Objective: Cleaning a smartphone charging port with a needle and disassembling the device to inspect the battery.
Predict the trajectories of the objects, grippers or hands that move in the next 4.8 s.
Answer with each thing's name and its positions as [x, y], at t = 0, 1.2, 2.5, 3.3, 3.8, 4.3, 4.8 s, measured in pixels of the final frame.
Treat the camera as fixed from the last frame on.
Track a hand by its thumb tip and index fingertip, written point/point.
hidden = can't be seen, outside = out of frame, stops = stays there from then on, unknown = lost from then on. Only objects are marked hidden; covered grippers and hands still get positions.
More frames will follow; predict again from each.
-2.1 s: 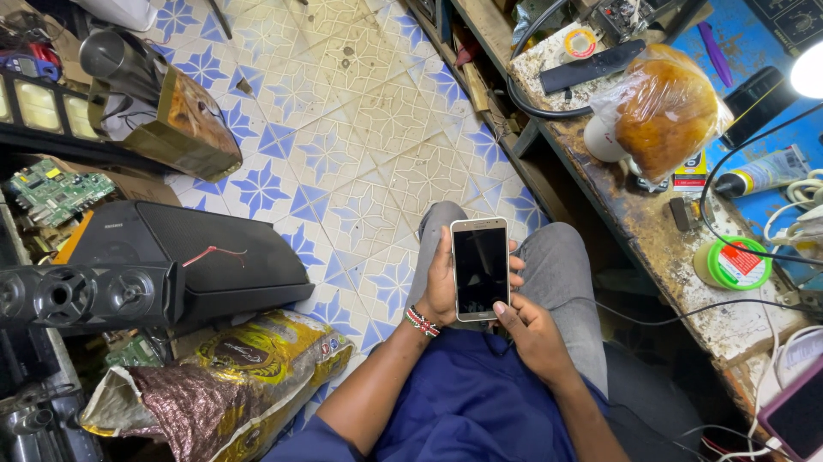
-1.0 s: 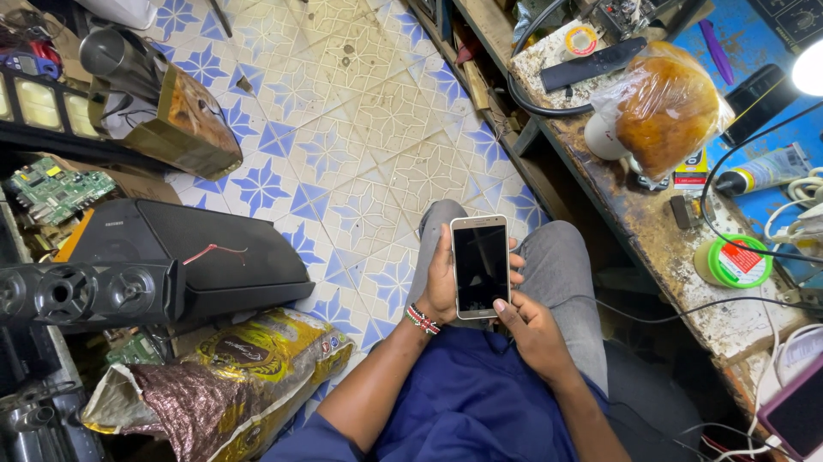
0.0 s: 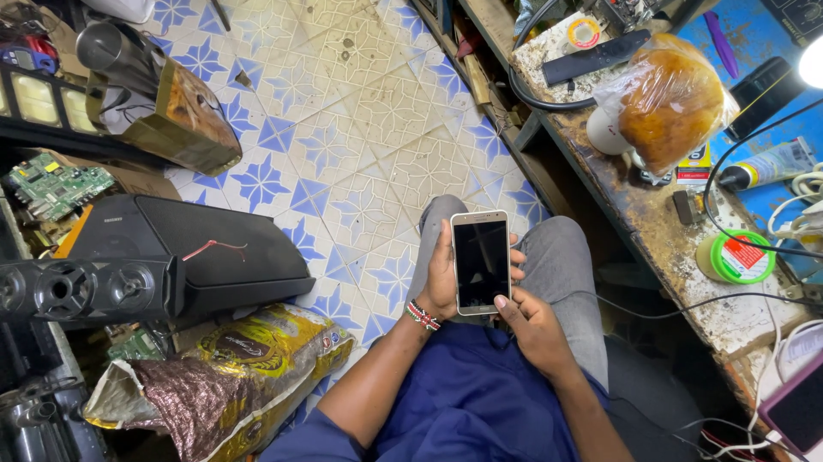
gold Samsung smartphone: [481, 263] [481, 263] [481, 263] [481, 260] [496, 248] [484, 245] [485, 245]
left hand: [443, 223]/[517, 236] [443, 223]/[516, 236] [442, 222]/[516, 236] [441, 220]/[515, 231] [490, 238]/[483, 214] [500, 253]/[489, 222] [500, 253]/[490, 220]
right hand: [503, 298]/[486, 298] [503, 298]/[486, 299] [502, 298]/[486, 299] [502, 296]/[487, 297] [499, 292]/[502, 275] [500, 291]/[493, 265] [502, 290]/[494, 266]

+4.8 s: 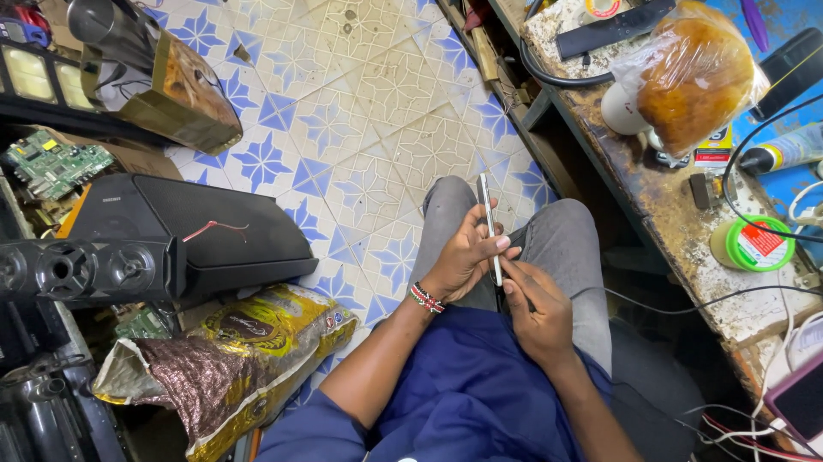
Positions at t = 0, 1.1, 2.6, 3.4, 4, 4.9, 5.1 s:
gold Samsung smartphone: [491, 230] [488, 237] [506, 254] [506, 257] stops
left hand: [506, 239]/[496, 204] [449, 202]/[520, 208] [486, 225]/[534, 242] [498, 224]/[540, 244] [504, 223]/[538, 250] [506, 235]/[529, 259] [505, 231]/[530, 262]
right hand: [508, 277]/[500, 253] [534, 269]/[529, 260] [542, 237]/[554, 218] [544, 237]/[555, 223] [542, 237]/[553, 224] [513, 249]/[549, 229] [509, 249]/[548, 230]

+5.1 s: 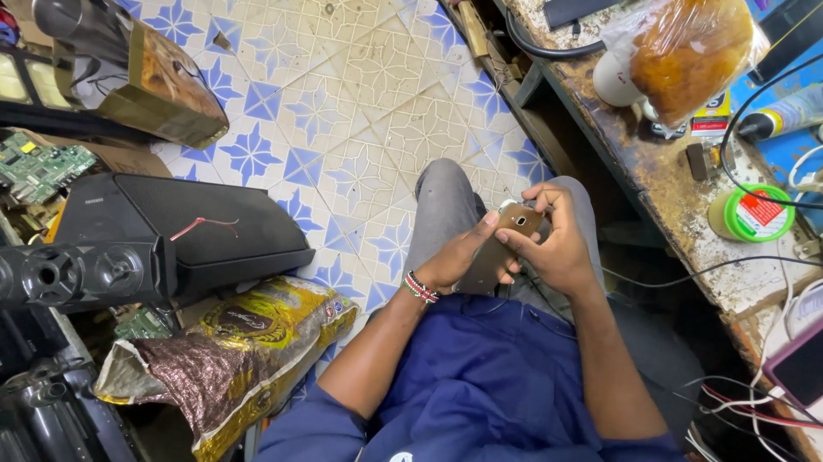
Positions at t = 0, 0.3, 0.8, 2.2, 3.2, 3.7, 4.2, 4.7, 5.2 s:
right hand: [502, 232]/[541, 210] [500, 229]/[536, 209] [495, 235]/[523, 211] [497, 237]/[515, 215] [496, 225]/[517, 202] [499, 228]/[522, 207] [484, 248]/[514, 218] [491, 242]/[527, 207] [503, 240]/[537, 220]

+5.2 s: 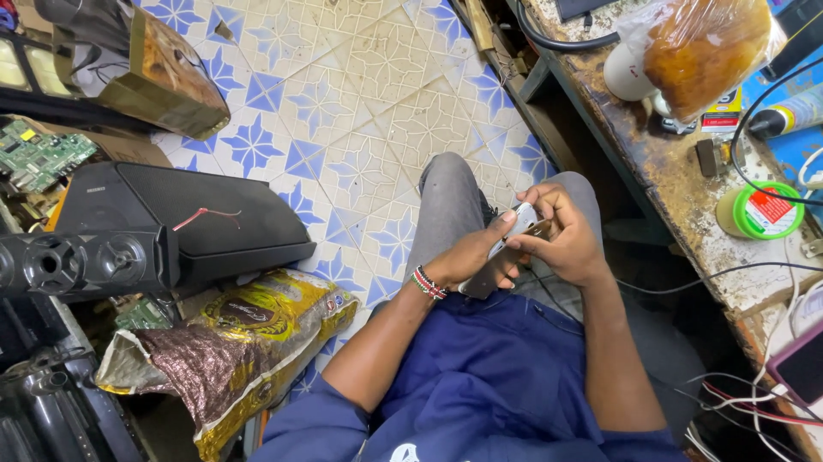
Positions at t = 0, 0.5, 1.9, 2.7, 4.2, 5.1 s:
gold Samsung smartphone: [502, 249] [505, 252] [506, 250] [506, 250] [505, 251] [501, 269]
left hand: [517, 211]/[523, 251] [528, 225]/[537, 253] [519, 222]/[542, 238] [519, 223]/[541, 243] [515, 221]/[543, 244] [523, 234]/[545, 262]
right hand: [512, 236]/[546, 216] [538, 220]/[546, 211] [564, 207]/[552, 228] [561, 209]/[550, 230] [552, 202]/[532, 208] [530, 207]/[525, 208]

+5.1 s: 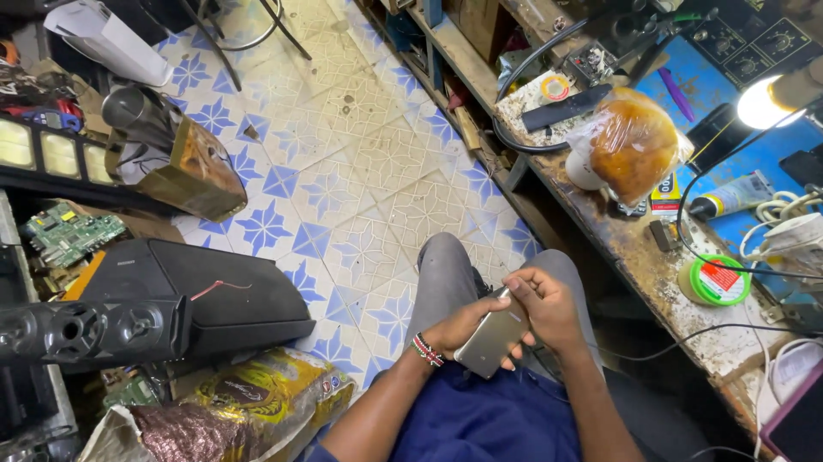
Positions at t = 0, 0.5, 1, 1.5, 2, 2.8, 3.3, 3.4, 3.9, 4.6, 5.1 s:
gold Samsung smartphone: [494, 334] [459, 287] [466, 279] [472, 269] [461, 282] [456, 287] [455, 287] [452, 285] [440, 278] [450, 282] [453, 284]
left hand: [511, 300]/[532, 327] [456, 257]/[463, 267] [466, 261]/[452, 256] [443, 255]/[463, 253] [413, 257]/[478, 251] [404, 254]/[479, 256] [404, 254]/[478, 257] [399, 255]/[471, 252] [386, 256]/[451, 243] [397, 257]/[466, 249] [399, 257]/[472, 252]
right hand: [515, 277]/[511, 278] [475, 310]/[480, 271] [476, 309]/[470, 273] [496, 294]/[486, 303] [495, 308]/[487, 320] [478, 313]/[470, 333] [473, 311]/[470, 343] [469, 314]/[468, 340] [468, 320]/[470, 342] [472, 319]/[470, 317] [472, 321]/[471, 316]

